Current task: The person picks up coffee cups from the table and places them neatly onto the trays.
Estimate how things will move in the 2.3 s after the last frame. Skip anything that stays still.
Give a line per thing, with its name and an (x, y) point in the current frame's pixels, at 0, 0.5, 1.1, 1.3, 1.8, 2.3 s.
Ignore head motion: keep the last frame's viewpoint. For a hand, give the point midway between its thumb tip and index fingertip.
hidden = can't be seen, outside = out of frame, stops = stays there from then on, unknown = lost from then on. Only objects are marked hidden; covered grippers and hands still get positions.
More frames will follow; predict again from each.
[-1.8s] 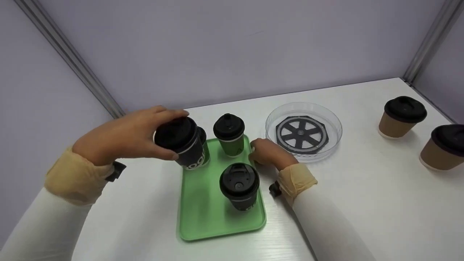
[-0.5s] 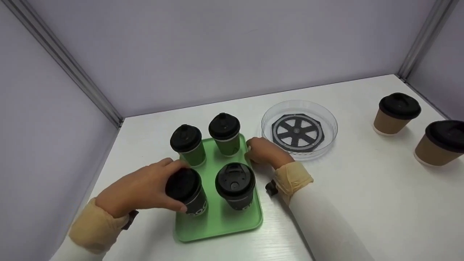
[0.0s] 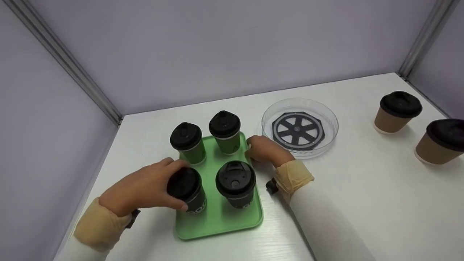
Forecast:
black coffee cup with white lettering: (188, 191) (188, 191) (189, 191) (188, 192) (188, 206) (188, 206)
left hand: (191, 186) (191, 187) (191, 188) (190, 187) (184, 170) (221, 158)
right hand: (249, 152) (250, 153) (250, 153) (250, 154) (249, 149) (265, 134)

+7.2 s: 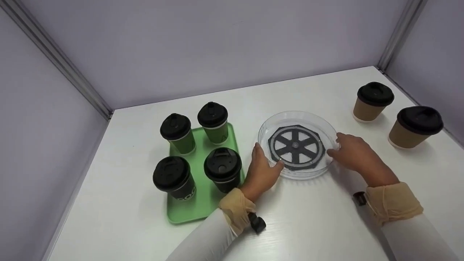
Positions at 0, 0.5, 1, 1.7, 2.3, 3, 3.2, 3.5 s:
brown coffee cup with black lid: (414, 128) (414, 128) (414, 128) (414, 127) (406, 120) (380, 113) (370, 113) (351, 115)

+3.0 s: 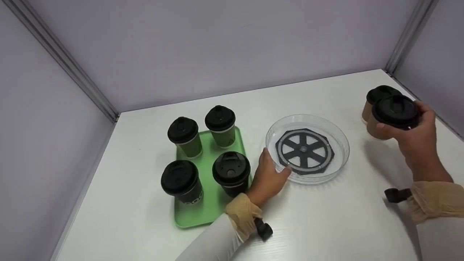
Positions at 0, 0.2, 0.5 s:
brown coffee cup with black lid: (392, 117) (381, 117) (361, 119)
right hand: (394, 113) (383, 114) (365, 116)

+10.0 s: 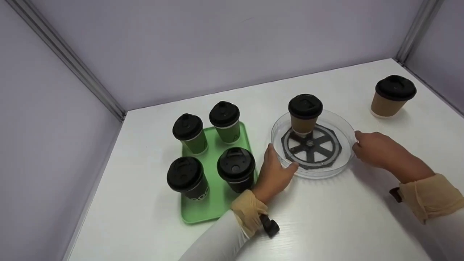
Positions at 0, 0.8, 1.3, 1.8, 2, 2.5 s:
right hand: (354, 140) (352, 146) (353, 144) (363, 126) (383, 112) (404, 91)

